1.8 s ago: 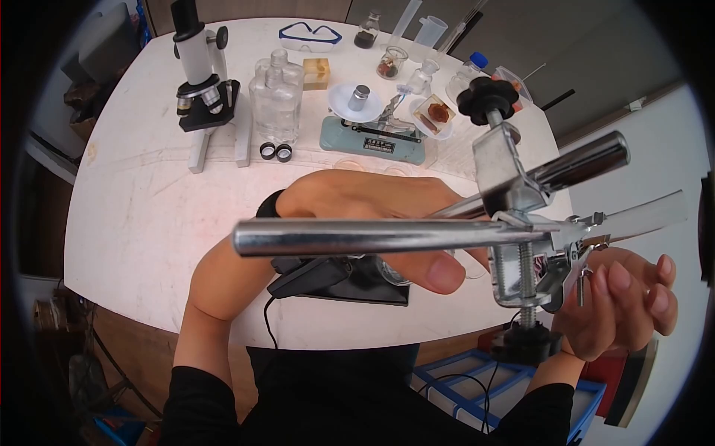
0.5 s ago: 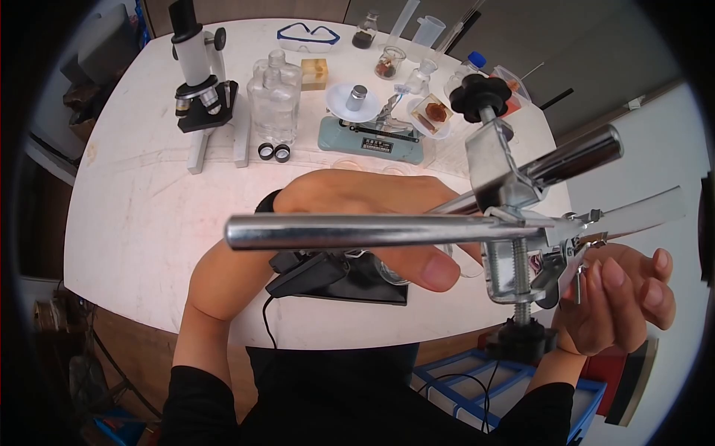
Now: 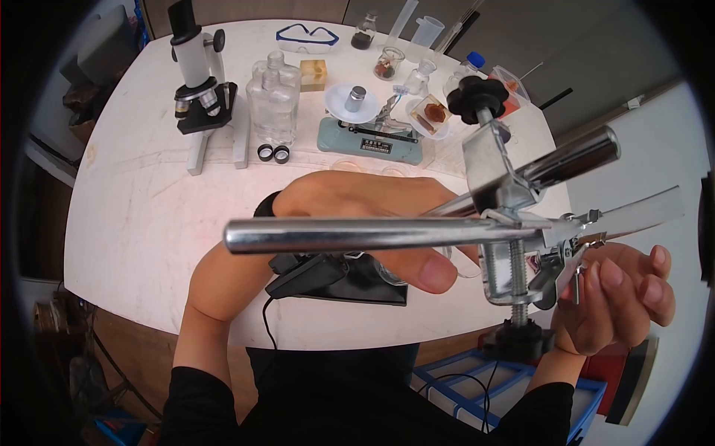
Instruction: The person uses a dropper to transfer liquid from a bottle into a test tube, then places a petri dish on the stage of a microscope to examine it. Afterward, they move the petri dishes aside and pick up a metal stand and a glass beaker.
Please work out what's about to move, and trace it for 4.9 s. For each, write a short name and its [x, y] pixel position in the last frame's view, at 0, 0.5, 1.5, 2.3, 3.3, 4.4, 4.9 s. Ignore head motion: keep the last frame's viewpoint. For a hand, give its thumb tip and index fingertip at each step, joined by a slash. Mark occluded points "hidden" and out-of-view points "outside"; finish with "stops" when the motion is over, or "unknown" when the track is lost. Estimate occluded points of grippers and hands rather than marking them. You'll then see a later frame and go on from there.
glass test tube: [612, 223] [612, 223] [612, 223] [625, 223] [640, 247] [640, 223] [640, 223]
left hand: [424, 314]/[483, 253] [459, 343]/[488, 258] [346, 266]/[443, 163] [416, 375]/[524, 35] [473, 156]/[486, 242] [499, 169]/[500, 242] [528, 160]/[507, 242]
right hand: [556, 266]/[575, 279] [572, 289]/[592, 292] [638, 280]/[682, 211] [639, 259]/[619, 180] [618, 345]/[634, 270] [617, 325]/[626, 269] [582, 273]/[598, 259]

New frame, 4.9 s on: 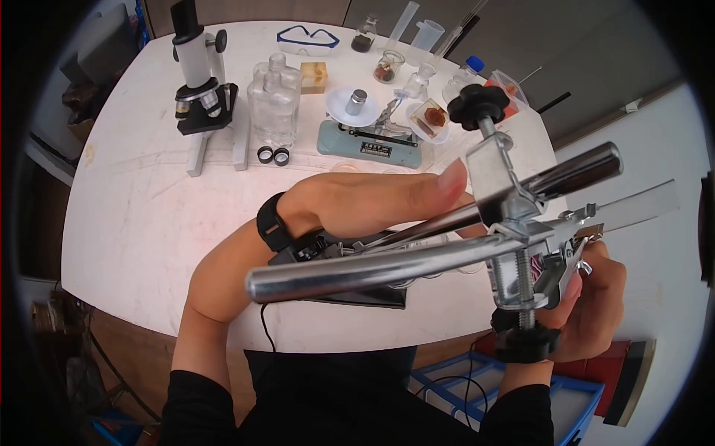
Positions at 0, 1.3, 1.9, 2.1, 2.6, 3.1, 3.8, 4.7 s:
glass test tube: [609, 217] [609, 217] [609, 217] [609, 217] [607, 225] [607, 227] [627, 227] [524, 148]
left hand: [475, 162]/[478, 239] [465, 170]/[461, 235] [459, 161]/[471, 234] [458, 156]/[478, 233] [456, 159]/[480, 234] [453, 162]/[479, 234] [438, 169]/[473, 236] [151, 154]/[479, 170]
right hand: [549, 268]/[570, 255] [553, 265]/[580, 258] [561, 276]/[588, 247] [564, 272]/[586, 245] [569, 264]/[603, 244] [548, 250]/[589, 182] [664, 240]/[636, 186] [535, 121]/[531, 120]

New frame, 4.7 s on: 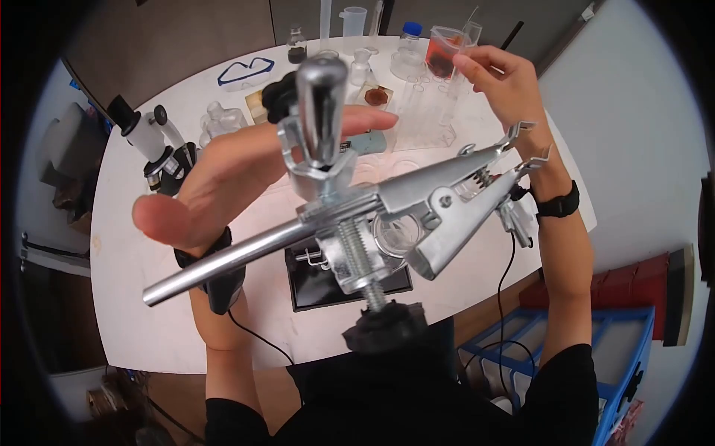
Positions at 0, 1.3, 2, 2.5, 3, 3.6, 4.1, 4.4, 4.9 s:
glass test tube: [450, 91] [416, 103] [413, 112] [413, 112] hidden hidden hidden hidden hidden
small glass beaker: [397, 232] [397, 232] [397, 232] [397, 232] [397, 232] [467, 225] hidden hidden hidden
left hand: [114, 240]/[346, 143] [126, 268]/[318, 145] [123, 255]/[317, 146] [110, 295]/[299, 149] [132, 297]/[356, 155] unknown
right hand: [456, 60]/[456, 60] [425, 101]/[427, 68] [422, 106]/[430, 87] [446, 144]/[441, 97] [412, 268]/[407, 182] [434, 260]/[441, 164] [514, 217]/[536, 182] [490, 228]/[507, 200] [478, 219]/[497, 193]

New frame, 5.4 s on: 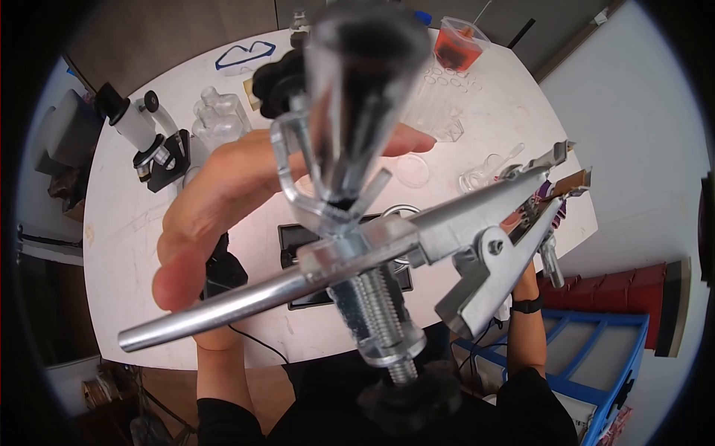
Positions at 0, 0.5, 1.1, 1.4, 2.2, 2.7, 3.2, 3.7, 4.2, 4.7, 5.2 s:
glass alcohol lamp: [396, 257] [396, 257] [396, 257] [396, 257] [396, 257] [407, 260] [415, 262] [421, 263] hidden hidden hidden
left hand: [169, 308]/[408, 152] [185, 273]/[388, 148] [289, 251]/[397, 146] [342, 241]/[392, 148] [300, 229]/[383, 144] [246, 244]/[384, 146] [274, 227]/[384, 135] [322, 167]/[391, 158] [300, 219]/[363, 137] [284, 224]/[358, 139] [268, 283]/[344, 169]
right hand: [481, 216]/[501, 191] [479, 204]/[499, 181] [497, 202]/[516, 179] [487, 217]/[506, 192] [482, 211]/[497, 176] [491, 233]/[536, 179] [383, 282]/[402, 224] [399, 274]/[410, 232] [492, 262]/[516, 227] [486, 249]/[509, 218] [484, 247]/[508, 213]

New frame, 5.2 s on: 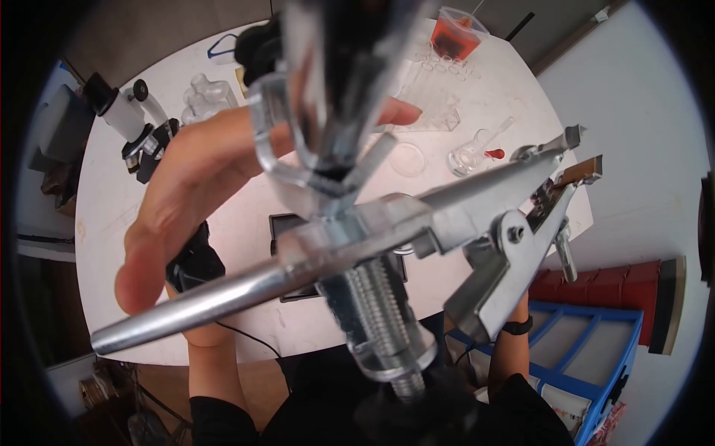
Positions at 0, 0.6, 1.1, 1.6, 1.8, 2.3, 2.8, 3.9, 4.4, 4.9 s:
metal retort stand with clamp and ring: [344, 240] [344, 240] [301, 227] [313, 236] [303, 228] [286, 229] [287, 235] [84, 332] [55, 231] [73, 187]
left hand: [255, 277]/[338, 153] [273, 309]/[248, 192] [300, 267]/[301, 238] [313, 260]/[333, 269] [317, 254]/[320, 268] [312, 256]/[310, 267] [311, 260]/[302, 265] [84, 330]/[113, 331] [63, 228]/[86, 240] [88, 186]/[99, 196]
right hand: [480, 238]/[505, 204] [473, 265]/[521, 200] [382, 266]/[376, 214] [394, 240]/[394, 190] [407, 222]/[411, 176] [444, 147]/[424, 139] [432, 142]/[416, 140] [415, 150]/[400, 150] stops

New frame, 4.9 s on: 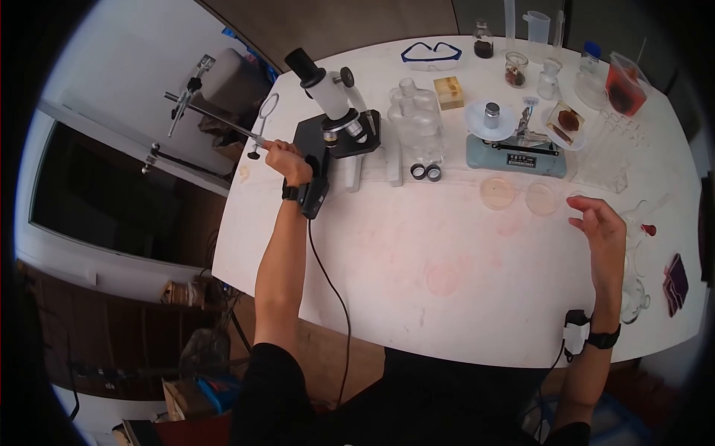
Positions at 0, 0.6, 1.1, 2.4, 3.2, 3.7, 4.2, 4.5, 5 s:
metal retort stand with clamp and ring: [255, 136] [264, 133] [265, 133] [271, 133] [295, 156] stops
small glass beaker: [629, 266] [629, 266] [629, 266] [629, 266] [629, 266] [637, 257] [636, 259] [590, 257] [318, 195]
glass alcohol lamp: [633, 300] [633, 300] [633, 300] [633, 300] [633, 300] [636, 295] [642, 310] [629, 303] [439, 247]
left hand: [270, 140]/[281, 152] [273, 138]/[290, 152] [279, 139]/[291, 155] [281, 141]/[299, 150] [581, 262]/[584, 229] [627, 274]/[629, 241] [625, 277]/[625, 240] [586, 272]/[580, 228] [341, 206]/[307, 195]
right hand: [586, 207]/[574, 202] [585, 207]/[575, 202] [585, 206]/[575, 202] [681, 297]/[687, 269] [620, 314]/[658, 272] [619, 315]/[657, 272] [629, 321]/[665, 289] [613, 317]/[654, 273] [446, 275]/[438, 198]

